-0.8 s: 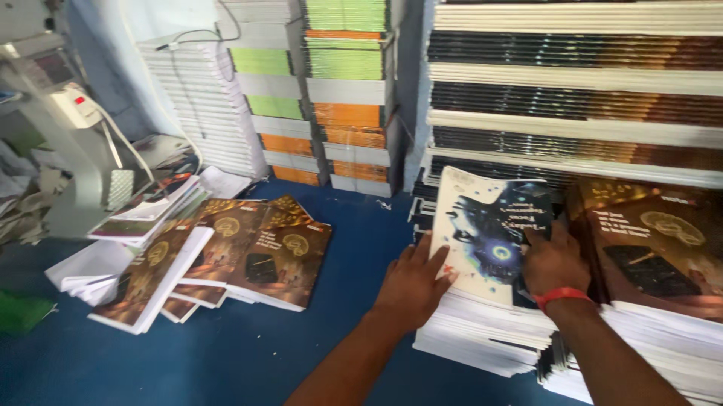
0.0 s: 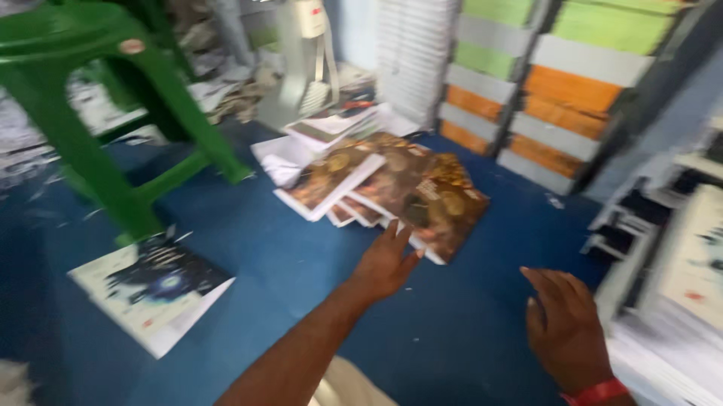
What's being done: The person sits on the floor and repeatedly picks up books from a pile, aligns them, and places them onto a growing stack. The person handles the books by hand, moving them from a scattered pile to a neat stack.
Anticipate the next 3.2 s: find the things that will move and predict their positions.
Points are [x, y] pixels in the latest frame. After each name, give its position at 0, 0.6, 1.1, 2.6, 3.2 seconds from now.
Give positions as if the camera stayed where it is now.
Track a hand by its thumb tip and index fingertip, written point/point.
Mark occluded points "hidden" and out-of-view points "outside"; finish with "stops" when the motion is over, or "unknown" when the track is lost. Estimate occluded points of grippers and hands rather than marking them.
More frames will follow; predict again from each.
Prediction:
blue and white book with face cover: [152, 288] [152, 288] [193, 298] [408, 320] [494, 285]
left hand: [420, 254]/[409, 224] [215, 305]/[189, 282] [292, 306]/[262, 291] [387, 297]/[376, 283] [461, 297]/[454, 280]
right hand: [533, 299]/[528, 268] [497, 329]/[489, 292] [479, 347]/[471, 304] [491, 397]/[492, 352] [526, 348]/[554, 336]

